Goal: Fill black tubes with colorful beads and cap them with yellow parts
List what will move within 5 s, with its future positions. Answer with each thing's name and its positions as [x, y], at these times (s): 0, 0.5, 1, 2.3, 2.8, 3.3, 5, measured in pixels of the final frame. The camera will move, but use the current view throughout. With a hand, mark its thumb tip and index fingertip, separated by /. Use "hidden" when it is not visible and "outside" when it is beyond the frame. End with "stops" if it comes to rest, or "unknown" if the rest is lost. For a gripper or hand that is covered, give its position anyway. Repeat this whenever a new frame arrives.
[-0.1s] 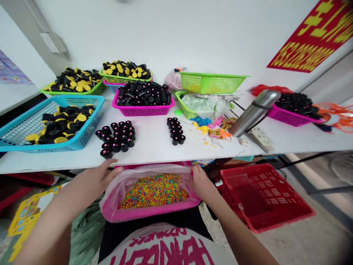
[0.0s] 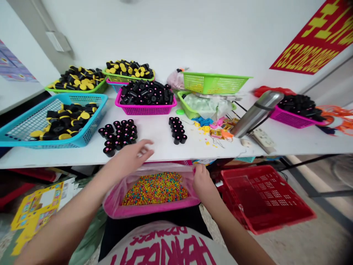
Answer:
black tube with pink dot: [177, 140] [173, 139] [144, 191] [133, 177] [129, 148] stops
black tube with pink dot: [175, 135] [175, 135] [175, 135] [175, 135] [175, 135] [176, 132] [127, 148]
left hand: [149, 155]/[149, 146] [177, 145]/[175, 130] [151, 200]/[152, 189] [141, 179]/[139, 172] [134, 151]/[133, 141] [176, 136]/[178, 131] [129, 153]/[122, 140]
right hand: [195, 176]/[191, 170] [183, 182]/[175, 173] [163, 187]/[157, 190] [170, 185]/[161, 190] [159, 191]/[155, 195] [161, 194]/[154, 194] [157, 191]/[156, 193]

